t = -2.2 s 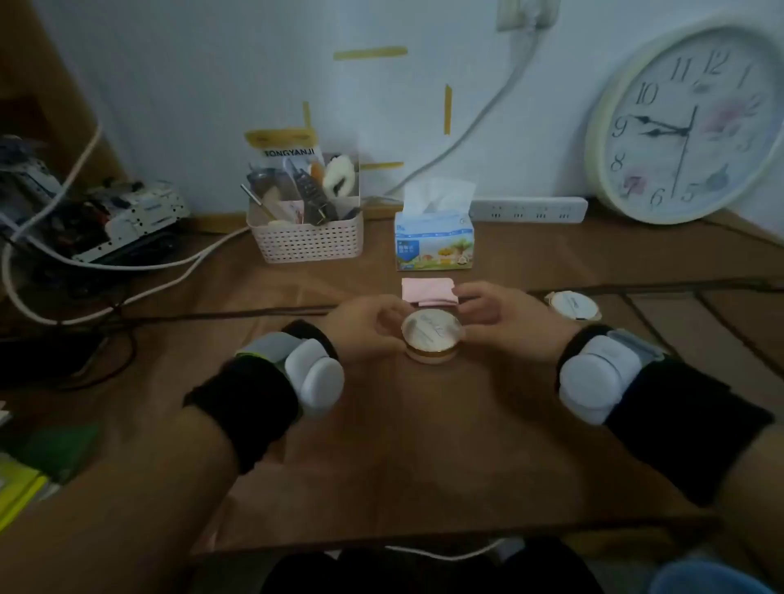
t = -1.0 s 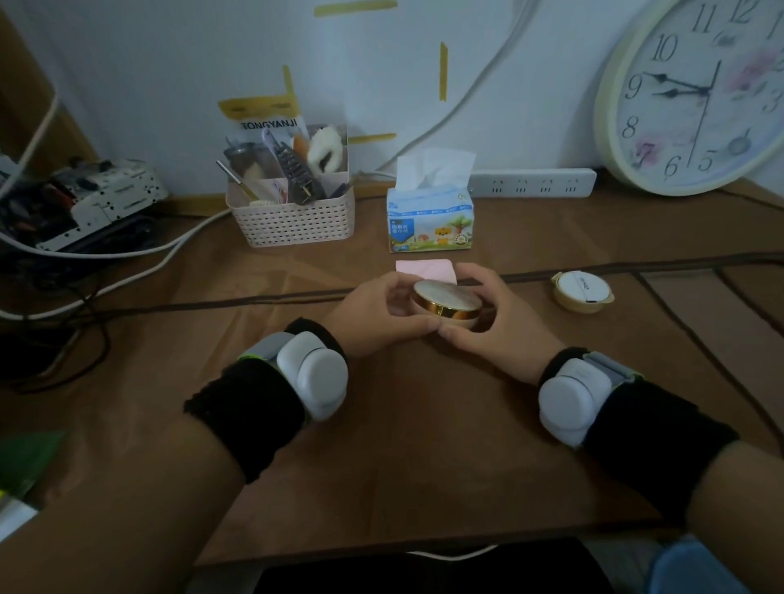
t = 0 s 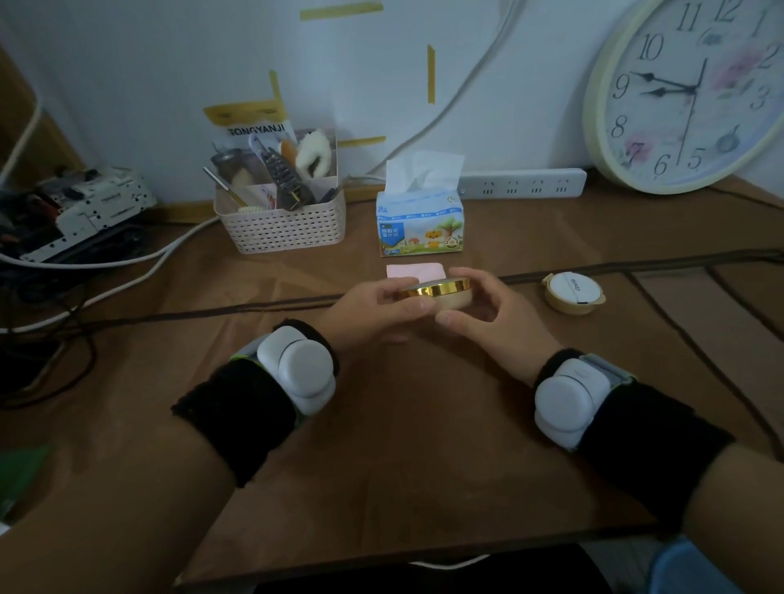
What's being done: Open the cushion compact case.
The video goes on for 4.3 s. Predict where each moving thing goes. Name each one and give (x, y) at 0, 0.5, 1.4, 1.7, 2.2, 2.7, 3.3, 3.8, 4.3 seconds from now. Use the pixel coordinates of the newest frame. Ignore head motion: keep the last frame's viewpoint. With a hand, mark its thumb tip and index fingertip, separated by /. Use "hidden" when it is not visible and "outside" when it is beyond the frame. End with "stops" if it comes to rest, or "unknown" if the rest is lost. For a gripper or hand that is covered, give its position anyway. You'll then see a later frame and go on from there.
round gold-rimmed cushion compact case: (441, 294) (448, 288) (429, 292) (439, 292) (442, 290) (452, 293) (448, 295) (441, 299) (423, 298)
left hand: (428, 302)/(425, 279) (424, 310)/(426, 284) (433, 302)/(419, 273) (442, 282)/(428, 269) (435, 288)/(428, 265) (426, 276)/(439, 270) (445, 299)/(441, 269) (436, 306)/(438, 274) (403, 241)/(422, 274)
right hand: (435, 315)/(444, 267) (437, 313)/(457, 259) (448, 299)/(441, 262) (438, 312)/(455, 259) (439, 315)/(455, 256) (440, 315)/(461, 249) (437, 327)/(462, 245) (433, 338)/(466, 244) (422, 352)/(446, 253)

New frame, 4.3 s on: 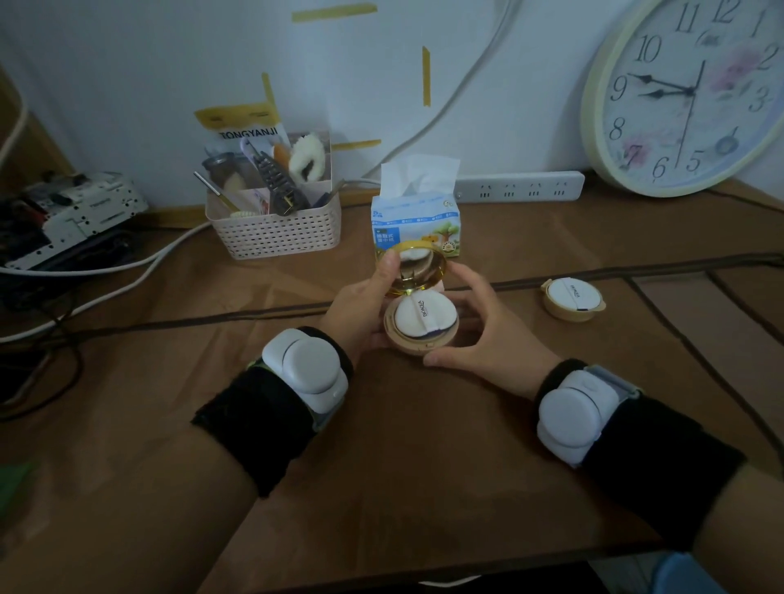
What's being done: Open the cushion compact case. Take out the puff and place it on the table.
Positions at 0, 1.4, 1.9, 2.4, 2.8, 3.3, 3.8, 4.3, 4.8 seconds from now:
round gold-rimmed cushion compact case: (419, 306) (394, 304) (399, 304) (395, 303) (395, 306) (396, 309) (392, 308) (389, 307) (388, 298)
cushion insert with white and navy puff: (424, 316) (403, 310) (408, 311) (404, 303) (403, 300) (402, 302) (399, 302) (406, 287) (445, 253)
left hand: (398, 248)/(418, 281) (391, 314)/(407, 291) (407, 339)/(406, 286) (404, 346)/(411, 295) (407, 334)/(413, 293) (369, 290)/(403, 290) (365, 289)/(402, 289) stops
right hand: (418, 363)/(443, 259) (425, 327)/(410, 299) (427, 307)/(424, 304) (400, 289)/(408, 297) (391, 289)/(398, 296) (379, 287)/(393, 292) (382, 291)/(397, 286) (392, 267)/(402, 267) (438, 231)/(432, 241)

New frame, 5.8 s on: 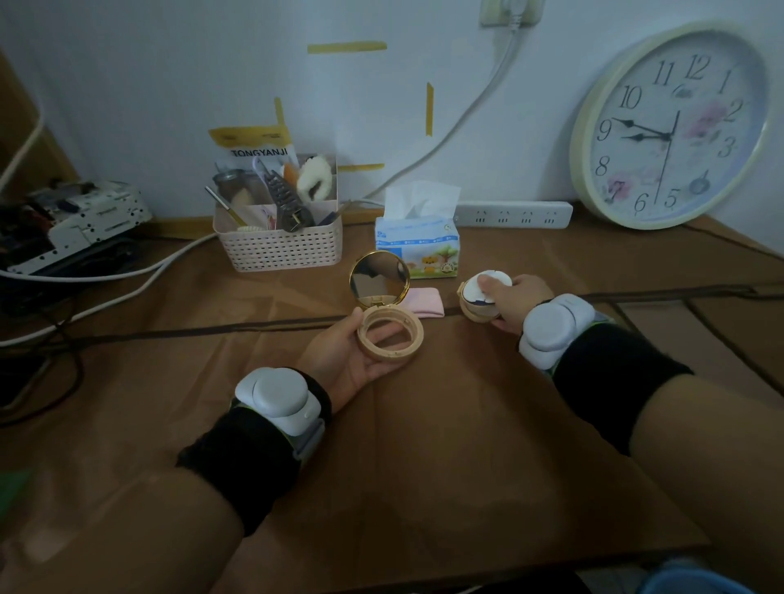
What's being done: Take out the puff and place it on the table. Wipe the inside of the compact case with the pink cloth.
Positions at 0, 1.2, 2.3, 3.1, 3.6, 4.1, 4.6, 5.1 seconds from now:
round gold-rimmed cushion compact case: (387, 316) (366, 315) (361, 315) (380, 323) (350, 312) (371, 314) (374, 318) (376, 296)
pink cloth: (424, 301) (406, 302) (421, 311) (376, 319) (411, 328) (357, 313) (372, 329) (380, 340)
left hand: (363, 309)/(398, 310) (341, 308)/(376, 308) (336, 308)/(370, 307) (369, 297)/(410, 304) (335, 297)/(366, 300) (353, 295)/(398, 297) (347, 304)/(392, 311) (353, 299)/(394, 310)
right hand: (476, 272)/(485, 293) (422, 306)/(419, 296) (433, 267)/(431, 257) (358, 312)/(379, 301) (412, 304)/(418, 308) (349, 308)/(355, 320) (376, 316)/(378, 310) (379, 318)/(385, 335)

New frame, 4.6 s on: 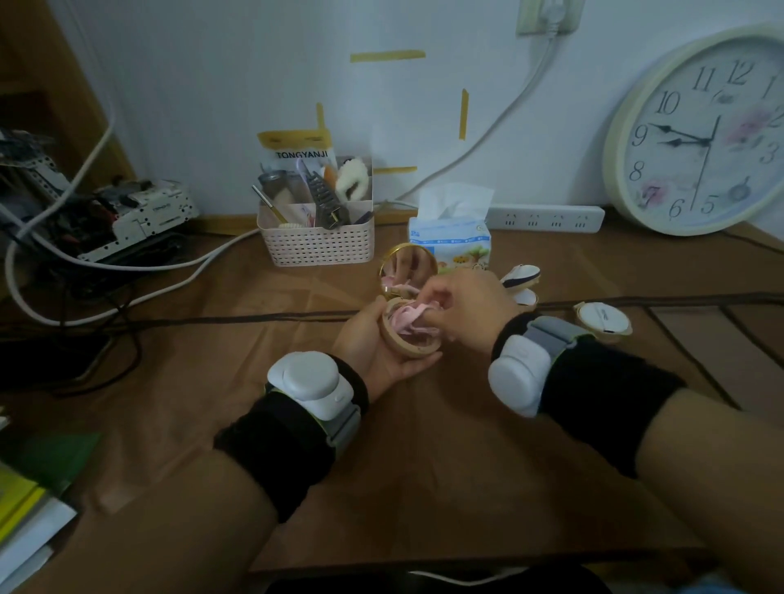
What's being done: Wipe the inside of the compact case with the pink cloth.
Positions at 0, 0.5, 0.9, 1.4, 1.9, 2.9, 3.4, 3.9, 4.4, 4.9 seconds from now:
round gold-rimmed cushion compact case: (409, 311) (411, 291) (393, 302) (401, 302) (399, 298) (384, 291) (393, 291) (358, 293) (392, 297) (451, 297)
pink cloth: (412, 318) (420, 329) (436, 302) (405, 308) (402, 295) (431, 318) (394, 296) (426, 306) (435, 320) (481, 313)
left hand: (385, 297)/(427, 304) (390, 292)/(427, 305) (373, 288)/(407, 288) (382, 290)/(422, 289) (381, 285)/(424, 283) (367, 284)/(400, 281) (371, 283)/(413, 284) (341, 288)/(371, 287) (370, 290)/(406, 293) (427, 290)/(466, 292)
right hand: (412, 309)/(414, 304) (415, 310)/(422, 326) (448, 276)/(433, 275) (399, 291)/(395, 304) (395, 306)/(398, 313) (416, 291)/(415, 294) (379, 327)/(369, 308) (439, 309)/(421, 285) (453, 322)/(440, 297) (526, 318)/(505, 302)

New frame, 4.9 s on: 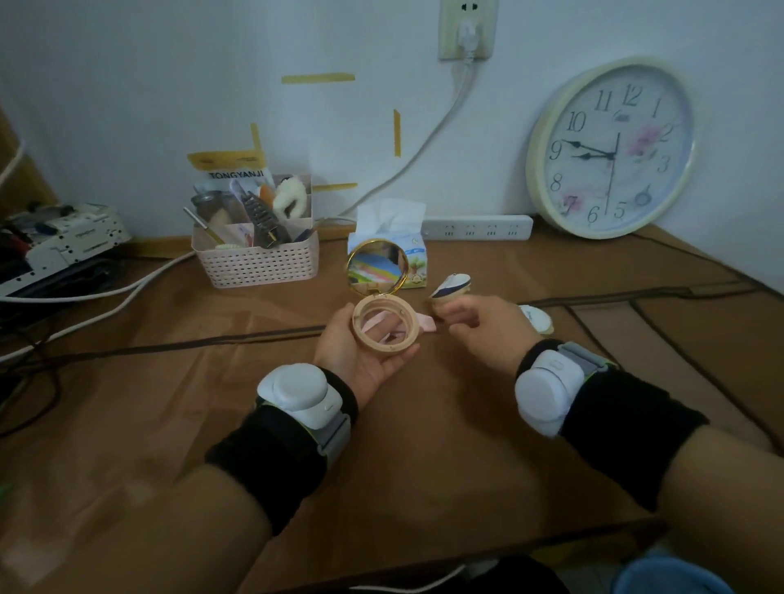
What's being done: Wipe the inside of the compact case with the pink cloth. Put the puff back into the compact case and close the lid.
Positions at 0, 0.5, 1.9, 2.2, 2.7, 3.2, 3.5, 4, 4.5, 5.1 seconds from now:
round gold-rimmed cushion compact case: (383, 310) (422, 308) (359, 318) (343, 325) (326, 326) (331, 324) (329, 324) (334, 323) (335, 326) (338, 343)
beige cushion refill with white top: (535, 320) (524, 320) (362, 326) (348, 336) (329, 330) (334, 329) (332, 329) (337, 328) (338, 332) hidden
left hand: (360, 305)/(397, 304) (397, 303)/(431, 301) (317, 299)/(380, 316) (332, 326)/(363, 319) (306, 314)/(342, 311) (306, 312)/(344, 311) (305, 312)/(342, 310) (309, 312)/(349, 310) (325, 317)/(336, 287) (343, 330)/(359, 320)
right hand: (454, 325)/(435, 311) (499, 332)/(530, 311) (344, 358)/(342, 297) (327, 371)/(325, 305) (341, 316)/(340, 329) (347, 314)/(338, 321) (346, 316)/(339, 318) (353, 319)/(346, 318) (353, 322)/(351, 286) (344, 332)/(354, 314)

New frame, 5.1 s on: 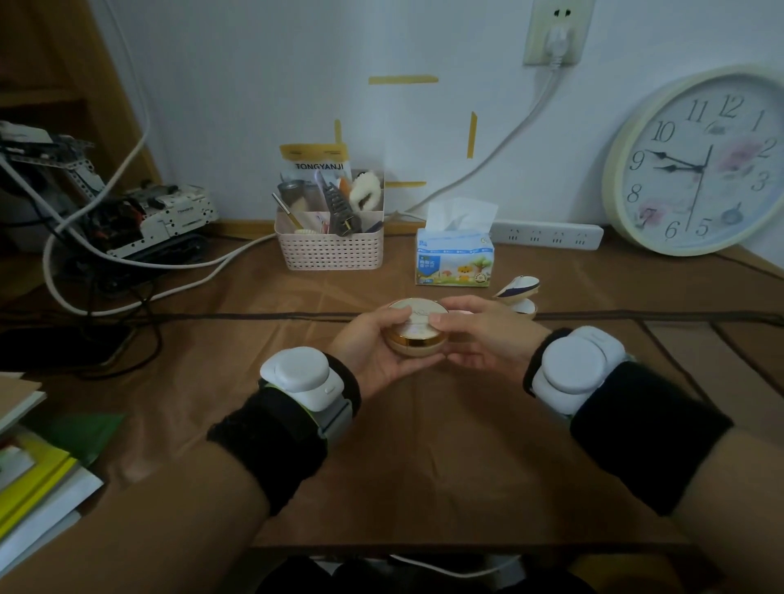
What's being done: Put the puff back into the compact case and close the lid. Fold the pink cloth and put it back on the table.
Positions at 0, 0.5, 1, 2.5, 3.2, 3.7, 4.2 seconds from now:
round gold-rimmed cushion compact case: (414, 327) (412, 326) (397, 329) (441, 355) stops
pink cloth: hidden hidden (442, 321) (426, 294) (438, 285) (438, 300) (445, 296)
left hand: (419, 315)/(431, 309) (410, 313)/(423, 312) (388, 313)/(397, 311) (424, 289)/(425, 262) (424, 283)/(435, 244) (418, 290)/(425, 272) (439, 294)/(436, 283)
right hand: (422, 317)/(427, 302) (432, 313)/(431, 308) (442, 326)/(437, 312) (436, 277)/(434, 260) (470, 251)/(434, 278) (448, 290)/(445, 270) (461, 256)/(459, 275)

